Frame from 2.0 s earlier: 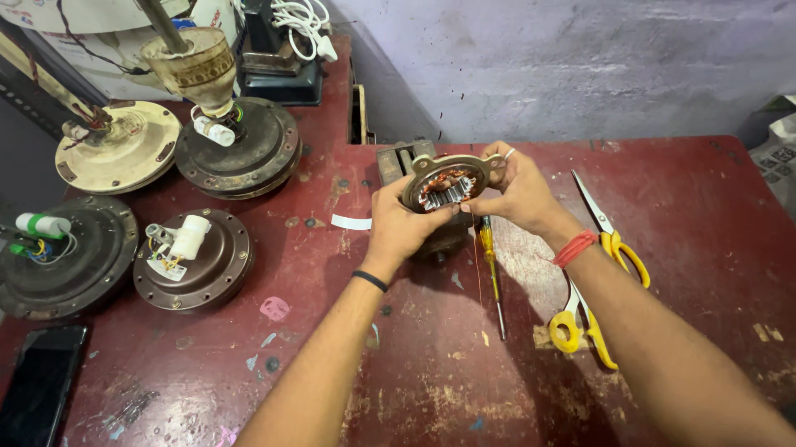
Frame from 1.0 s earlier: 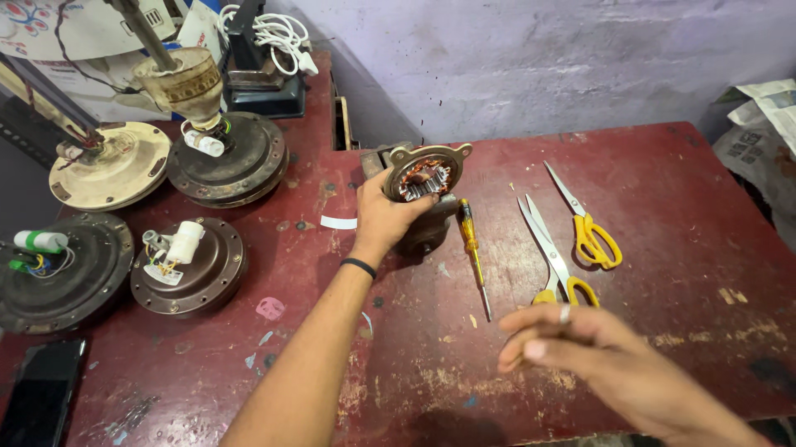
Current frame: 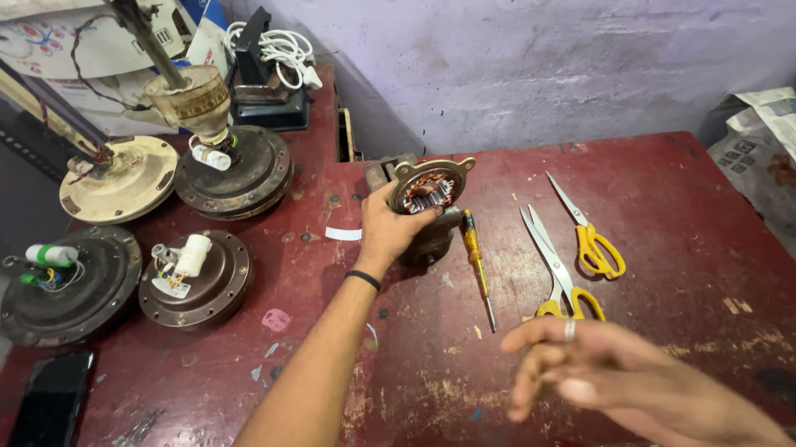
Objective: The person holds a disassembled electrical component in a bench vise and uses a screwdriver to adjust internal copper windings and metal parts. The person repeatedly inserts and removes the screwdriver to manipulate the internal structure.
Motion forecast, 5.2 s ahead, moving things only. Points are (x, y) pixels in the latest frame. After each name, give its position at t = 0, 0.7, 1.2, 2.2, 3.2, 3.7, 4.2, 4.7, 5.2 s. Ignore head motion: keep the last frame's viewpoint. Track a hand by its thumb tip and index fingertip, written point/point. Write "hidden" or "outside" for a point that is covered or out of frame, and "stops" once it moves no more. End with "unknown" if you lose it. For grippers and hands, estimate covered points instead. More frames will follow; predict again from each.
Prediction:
thin copper wire strand: hidden (451, 218) (461, 232) (466, 271) (435, 197) (439, 191) (434, 192) (446, 230) (462, 295)
left hand: (436, 208)/(428, 185) (430, 215)/(428, 188) (430, 221)/(429, 188) (445, 256)/(463, 230) (382, 203)/(398, 180) (394, 183)/(405, 189) (396, 174)/(407, 183) (393, 173)/(405, 184) (392, 176)/(416, 188)
right hand: (543, 374)/(506, 346) (455, 219)/(469, 209) (465, 235)/(465, 232) (472, 279)/(471, 269) (436, 195)/(442, 191) (442, 191)/(449, 186) (437, 191)/(444, 187) (463, 312)/(460, 328) (480, 315)/(467, 323)

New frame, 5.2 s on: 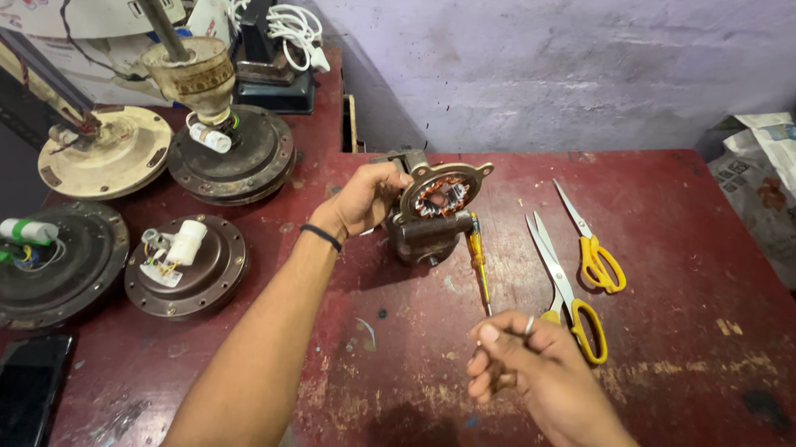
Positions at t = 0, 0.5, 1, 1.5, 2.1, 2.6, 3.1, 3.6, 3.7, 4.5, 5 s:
thin copper wire strand: (473, 310) (466, 258) (461, 212) (454, 209) (458, 215) (455, 206) (462, 219) (459, 216) (459, 216) (461, 231) hidden
left hand: (406, 178)/(430, 193) (403, 186)/(432, 199) (396, 196)/(425, 192) (406, 215)/(427, 198) (449, 212)/(436, 187) (452, 209)/(437, 186) (449, 210)/(434, 187) (444, 220)/(444, 187) (442, 220)/(442, 192) (444, 210)/(438, 187) (443, 210)/(440, 183)
right hand: (491, 332)/(477, 340) (543, 291)/(524, 279) (465, 217)/(461, 224) (453, 209)/(453, 215) (462, 217)/(461, 228) (457, 207)/(458, 221) (466, 220)/(464, 234) (463, 216)/(462, 232) (462, 216)/(461, 230) (464, 231)/(467, 240) (458, 208)/(458, 153)

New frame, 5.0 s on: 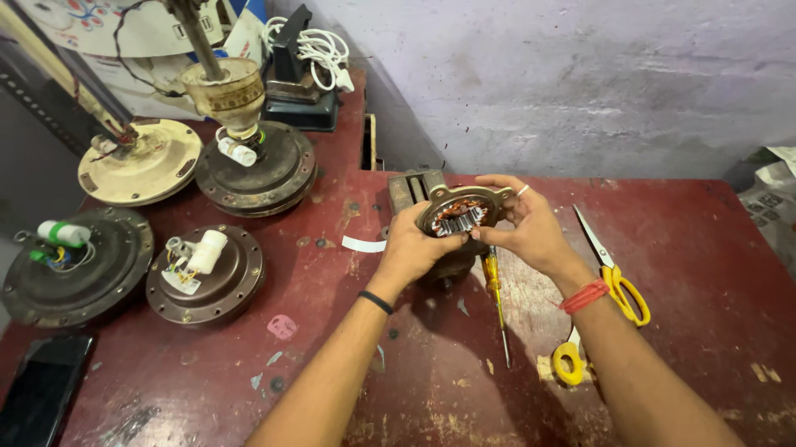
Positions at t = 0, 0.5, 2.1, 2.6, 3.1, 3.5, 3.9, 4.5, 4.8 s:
left hand: (461, 238)/(459, 211) (463, 240)/(451, 209) (475, 241)/(464, 212) (475, 243)/(462, 219) (474, 241)/(463, 216) (478, 247)/(467, 218) (477, 243)/(467, 212) (466, 234)/(453, 203) (465, 234)/(456, 209)

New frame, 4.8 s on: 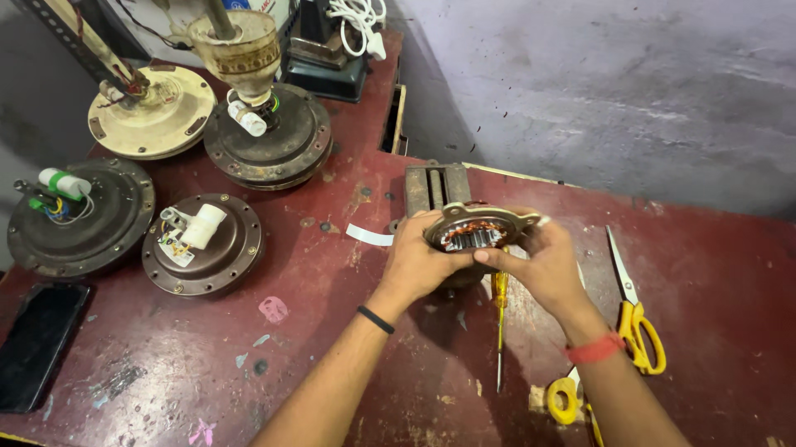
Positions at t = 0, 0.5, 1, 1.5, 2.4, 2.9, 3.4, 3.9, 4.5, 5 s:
yellow tester screwdriver: (501, 313) (501, 313) (501, 313) (501, 313) (509, 122) (485, 107) (455, 122) (430, 132) (516, 130) (655, 208)
thin copper wire strand: hidden (488, 250) (489, 251) (523, 312) hidden hidden hidden hidden hidden hidden
right hand: (480, 254)/(490, 216) (492, 250)/(512, 250) (493, 249)/(516, 249) (509, 291)/(505, 298) (493, 146)/(489, 131) (471, 127)/(464, 117) (452, 155)/(440, 142) (434, 166)/(421, 153) (500, 154)/(499, 145) (623, 203)/(630, 211)

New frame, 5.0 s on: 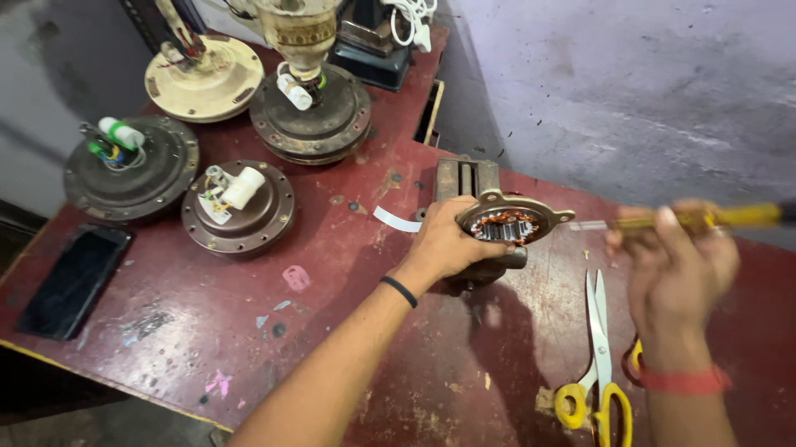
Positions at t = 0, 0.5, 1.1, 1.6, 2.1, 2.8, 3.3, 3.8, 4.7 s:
yellow tester screwdriver: (696, 219) (637, 374) (571, 366) (557, 358) (559, 352) (541, 356) (543, 354) (551, 337) (531, 342)
left hand: (510, 249)/(494, 222) (511, 253)/(501, 222) (512, 254)/(501, 220) (510, 256)/(503, 219) (509, 253)/(501, 222) (509, 254)/(500, 225) (514, 255)/(504, 223) (516, 256)/(513, 217) (512, 257)/(511, 226)
right hand: (663, 211)/(670, 218) (592, 334)/(600, 326) (541, 323)/(550, 319) (533, 312)/(542, 310) (531, 310)/(542, 308) (526, 313)/(535, 316) (529, 313)/(540, 317) (546, 365)/(558, 364) (527, 266)/(525, 267)

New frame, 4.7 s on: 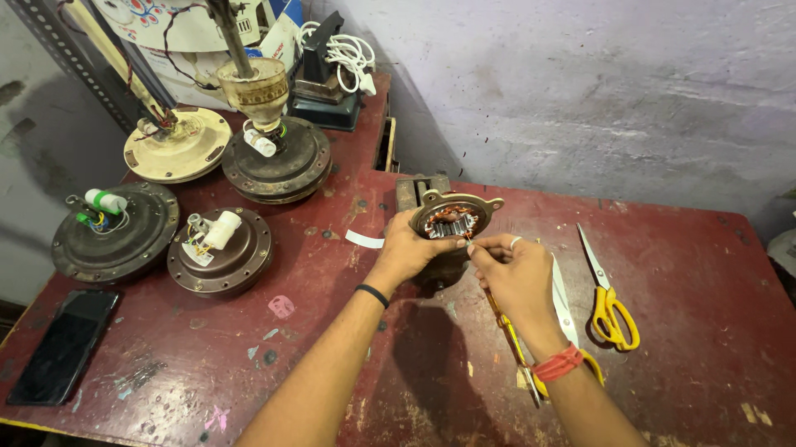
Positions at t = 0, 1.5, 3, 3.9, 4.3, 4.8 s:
left hand: (461, 245)/(456, 220) (461, 245)/(455, 219) (458, 242)/(449, 218) (459, 244)/(446, 225) (459, 246)/(449, 223) (457, 238)/(445, 205)
right hand: (474, 249)/(473, 250) (470, 249)/(471, 242) (471, 245)/(475, 234) (502, 391)/(507, 376) (507, 361)/(524, 350) (464, 240)/(472, 183)

